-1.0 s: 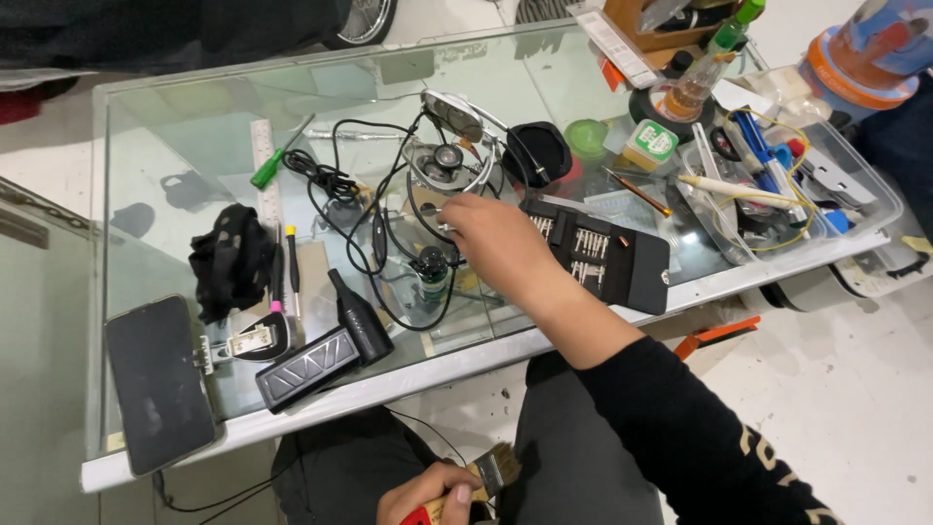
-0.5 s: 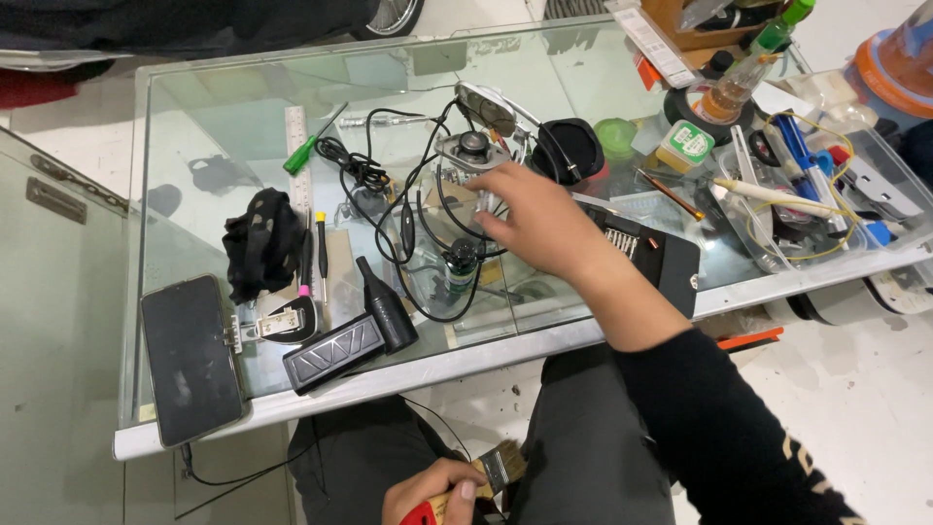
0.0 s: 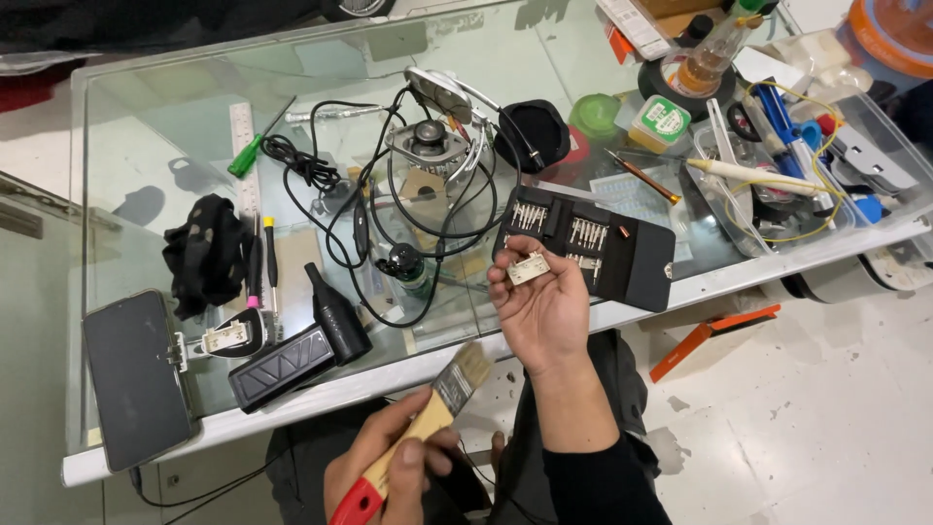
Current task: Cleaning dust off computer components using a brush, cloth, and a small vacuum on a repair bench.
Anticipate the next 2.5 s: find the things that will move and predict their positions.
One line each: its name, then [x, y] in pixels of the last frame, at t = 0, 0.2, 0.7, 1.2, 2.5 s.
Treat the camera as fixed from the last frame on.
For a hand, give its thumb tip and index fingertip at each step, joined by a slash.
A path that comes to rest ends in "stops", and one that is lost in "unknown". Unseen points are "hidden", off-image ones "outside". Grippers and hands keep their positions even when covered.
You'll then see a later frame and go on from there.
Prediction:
wooden paintbrush with red handle tip: [415, 433] [452, 382] [503, 343] [434, 374] [491, 358]
small white rectangular component: [528, 268] [523, 275] [504, 282] [520, 280] hidden
left hand: [414, 425]/[428, 393] [460, 377]/[457, 342] [510, 340]/[506, 305] [454, 353]/[461, 332] [511, 353]/[515, 321]
right hand: [545, 253]/[517, 248] [539, 248]/[512, 250] [527, 251]/[498, 247] [529, 252]/[498, 249] [535, 237]/[498, 294]

